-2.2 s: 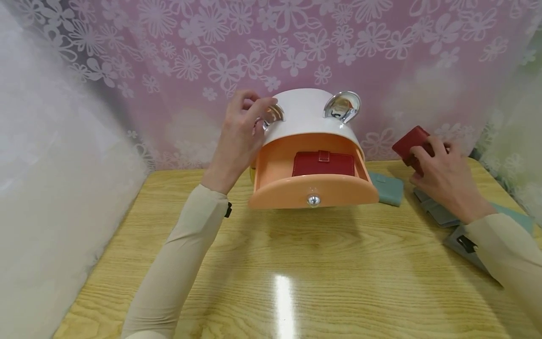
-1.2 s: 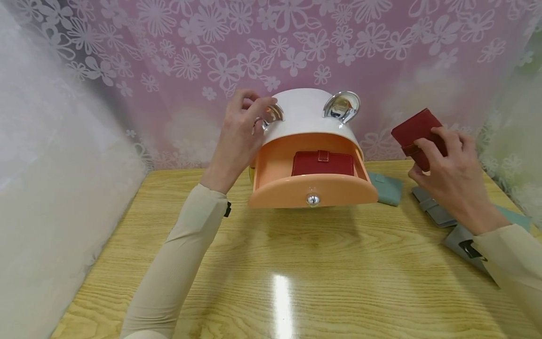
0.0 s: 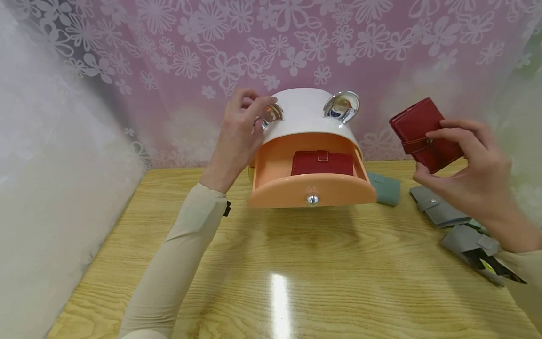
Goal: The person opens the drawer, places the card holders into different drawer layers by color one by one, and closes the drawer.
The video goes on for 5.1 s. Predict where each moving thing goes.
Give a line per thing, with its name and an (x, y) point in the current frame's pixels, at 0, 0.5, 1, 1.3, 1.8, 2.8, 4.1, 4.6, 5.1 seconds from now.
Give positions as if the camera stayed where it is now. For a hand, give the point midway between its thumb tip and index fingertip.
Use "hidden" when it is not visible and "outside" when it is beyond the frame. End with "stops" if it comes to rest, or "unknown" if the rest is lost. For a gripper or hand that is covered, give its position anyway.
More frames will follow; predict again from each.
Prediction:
red card holder: (426, 136) (414, 136) (394, 140) (384, 144) (361, 148) (325, 155) (317, 166) stops
right hand: (430, 149) (428, 152) (412, 150) (404, 150) (377, 151) (337, 160) (339, 148) (341, 158) (340, 172)

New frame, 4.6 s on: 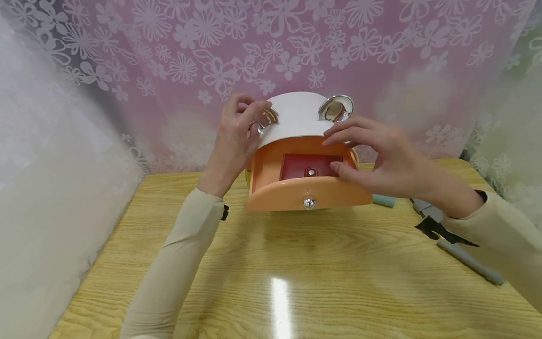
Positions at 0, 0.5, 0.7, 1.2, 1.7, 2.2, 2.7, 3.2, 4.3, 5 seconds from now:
orange drawer: (308, 187) (308, 187) (308, 187) (308, 187) (308, 188) (307, 188) (306, 184) (305, 176) (303, 168) (301, 161)
right hand: (335, 160) (334, 174) (331, 185) (321, 210) (319, 207) (318, 205) (317, 201) (316, 190) (314, 178) (310, 168)

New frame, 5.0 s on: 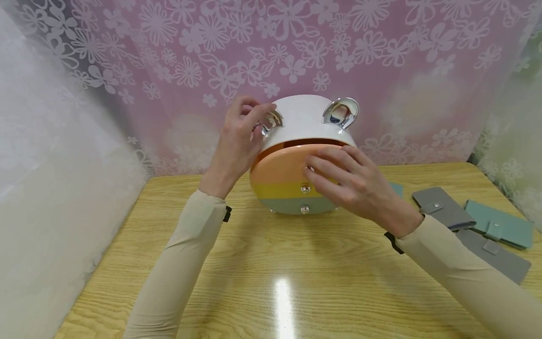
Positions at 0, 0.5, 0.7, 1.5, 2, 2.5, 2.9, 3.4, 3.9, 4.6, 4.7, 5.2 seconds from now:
right hand: (315, 171) (313, 166) (313, 164) (312, 183) (309, 200) (307, 194) (307, 193) (307, 193) (306, 196) (308, 200) (307, 201) (309, 205)

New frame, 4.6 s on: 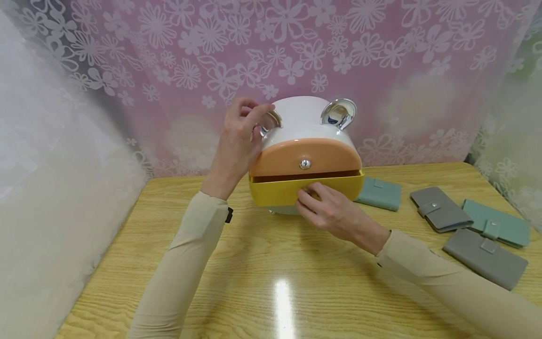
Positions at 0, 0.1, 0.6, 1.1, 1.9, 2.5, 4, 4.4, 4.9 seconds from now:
yellow drawer: (306, 189) (307, 190) (307, 192) (308, 195) (309, 198) (309, 202) (309, 206) stops
right hand: (307, 200) (306, 201) (308, 205) (307, 210) (306, 217) (308, 223) (310, 232) stops

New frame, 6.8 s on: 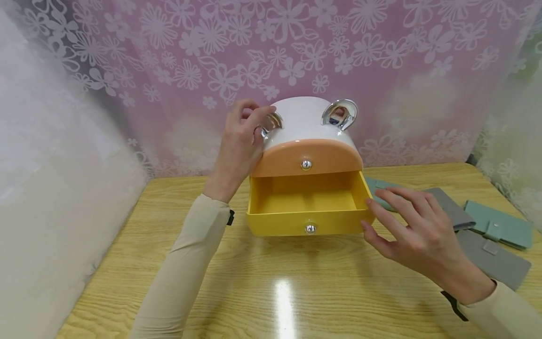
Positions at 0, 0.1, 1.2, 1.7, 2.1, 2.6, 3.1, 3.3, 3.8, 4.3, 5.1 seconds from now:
gray card holder: (494, 258) (494, 258) (494, 258) (494, 258) (494, 258) (494, 258) (494, 258) (454, 250) hidden hidden (469, 232)
right hand: (373, 214) (375, 214) (401, 213) (411, 216) (421, 220) (438, 234) (449, 245) (448, 245) (458, 252) (467, 249) (481, 242)

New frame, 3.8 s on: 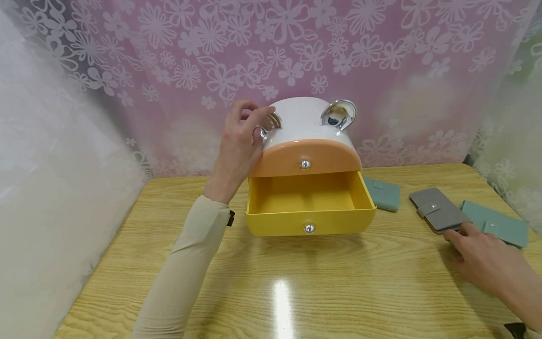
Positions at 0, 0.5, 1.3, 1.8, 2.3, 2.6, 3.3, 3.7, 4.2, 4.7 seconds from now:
gray card holder: hidden hidden (467, 230) (464, 227) (467, 228) (464, 223) hidden hidden (449, 199) (440, 199)
right hand: (455, 252) (465, 249) (478, 242) (473, 241) (471, 225) (464, 221) (441, 209) (438, 209) (448, 206) (448, 200)

